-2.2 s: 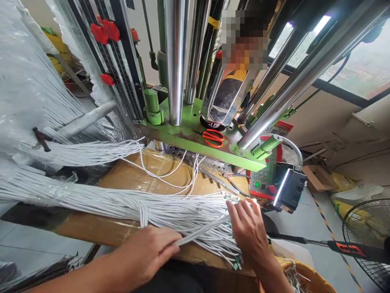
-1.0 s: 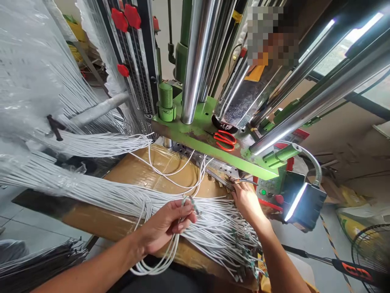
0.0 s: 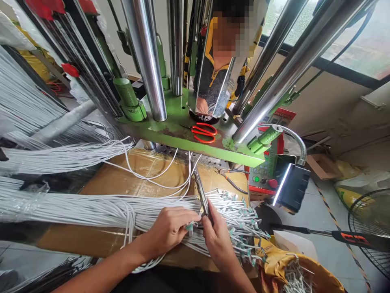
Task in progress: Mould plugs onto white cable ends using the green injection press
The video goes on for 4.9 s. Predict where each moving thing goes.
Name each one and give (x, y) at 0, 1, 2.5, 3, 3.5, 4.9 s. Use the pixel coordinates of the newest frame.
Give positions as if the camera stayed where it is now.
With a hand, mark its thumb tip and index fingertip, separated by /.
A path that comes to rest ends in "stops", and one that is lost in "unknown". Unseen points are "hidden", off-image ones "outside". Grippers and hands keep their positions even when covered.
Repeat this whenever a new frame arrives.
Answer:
long metal cable jig bar: (202, 195) (205, 196) (211, 197) (211, 197) (210, 196) (215, 198)
small bunch of white cables: (171, 239) (167, 242) (173, 230) (173, 230) (176, 226) (180, 224)
left hand: (182, 224)/(201, 221) (192, 215)/(199, 214) (194, 206)/(206, 208) (194, 206)/(206, 208) (199, 197)/(200, 191) (195, 193)/(209, 195)
right hand: (204, 216)/(204, 197) (199, 217)/(207, 197) (206, 218)/(212, 199) (206, 218)/(212, 199) (205, 216)/(210, 197) (212, 218)/(214, 198)

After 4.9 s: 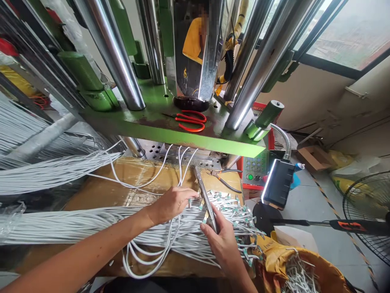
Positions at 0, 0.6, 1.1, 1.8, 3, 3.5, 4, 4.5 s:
long metal cable jig bar: (206, 200) (207, 199) (206, 199) (206, 199) (212, 207) stops
small bunch of white cables: (172, 231) (172, 224) (174, 222) (174, 220) (176, 214) stops
small bunch of white cables: (179, 166) (179, 166) (179, 166) (179, 166) (165, 162) (166, 162) (155, 159) (167, 173)
left hand: (186, 197)/(200, 197) (177, 188)/(182, 184) (190, 187)/(195, 187) (194, 189)/(198, 188) (178, 152)/(181, 156) (183, 156)/(186, 156) (174, 147)/(179, 151) (186, 168)/(190, 179)

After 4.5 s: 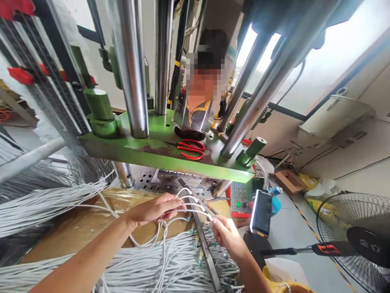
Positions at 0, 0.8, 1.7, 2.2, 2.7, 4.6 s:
long metal cable jig bar: (207, 254) (207, 254) (207, 254) (207, 254) (206, 232) hidden
long metal cable jig bar: (196, 200) (204, 210) (203, 215) (209, 218) (212, 225) (212, 225)
small bunch of white cables: (164, 256) (164, 256) (164, 256) (164, 256) (164, 256) (170, 204)
small bunch of white cables: (171, 209) (183, 235) (186, 237) (63, 202) (69, 199) hidden
left hand: (183, 201)/(185, 212) (193, 227)/(190, 238) (195, 228)/(192, 242) (70, 181)/(72, 190) (90, 184)/(85, 173) (173, 172)/(173, 171)
right hand: (213, 217)/(217, 230) (219, 231)/(220, 242) (218, 232)/(223, 246) (222, 241)/(222, 232) (215, 262)/(211, 249) (198, 175)/(196, 171)

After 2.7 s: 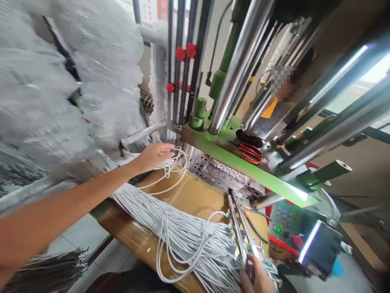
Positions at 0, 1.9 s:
small bunch of white cables: (205, 234) (209, 193)
left hand: (176, 154)/(173, 146) (219, 167)/(218, 166)
right hand: (240, 264)/(238, 251) (240, 178)/(238, 173)

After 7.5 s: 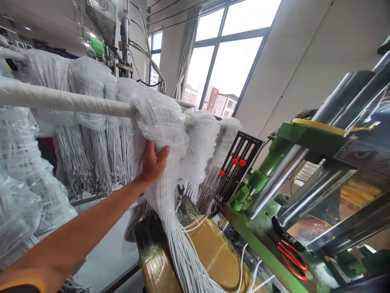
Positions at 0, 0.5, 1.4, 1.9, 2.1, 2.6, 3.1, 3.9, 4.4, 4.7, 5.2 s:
large plastic-wrapped bundle of white cables: (171, 224) (191, 259) (191, 254) (196, 271) (195, 255) (193, 250) stops
left hand: (170, 148)/(163, 137) (187, 259)/(195, 230) outside (206, 276)/(216, 267) outside outside outside outside outside outside outside
right hand: (221, 260)/(224, 252) outside outside outside outside outside outside outside outside outside outside

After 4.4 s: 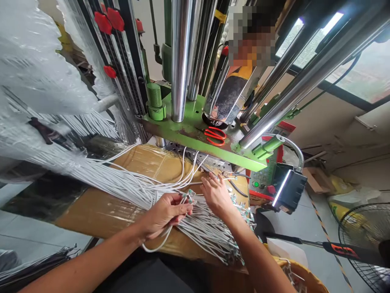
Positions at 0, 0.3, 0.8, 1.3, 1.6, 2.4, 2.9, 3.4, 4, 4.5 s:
long metal cable jig bar: (210, 173) (212, 174) (207, 183) (214, 187) (218, 190) (218, 182) (219, 181) (218, 181) (218, 180) (218, 185)
small bunch of white cables: (171, 221) (172, 215) (178, 222) (182, 221) (179, 219) (184, 216) (183, 215) (182, 198) (182, 203) (184, 203)
left hand: (195, 207)/(192, 208) (196, 195)/(192, 196) (195, 218)/(207, 216) (194, 219)/(206, 214) (203, 205)/(203, 207) (199, 200)/(206, 201) (199, 196)/(204, 197) (198, 180)/(200, 179) (193, 187)/(201, 188) (203, 184)/(207, 186)
right hand: (203, 187)/(201, 182) (225, 189)/(222, 185) (214, 207)/(209, 197) unknown

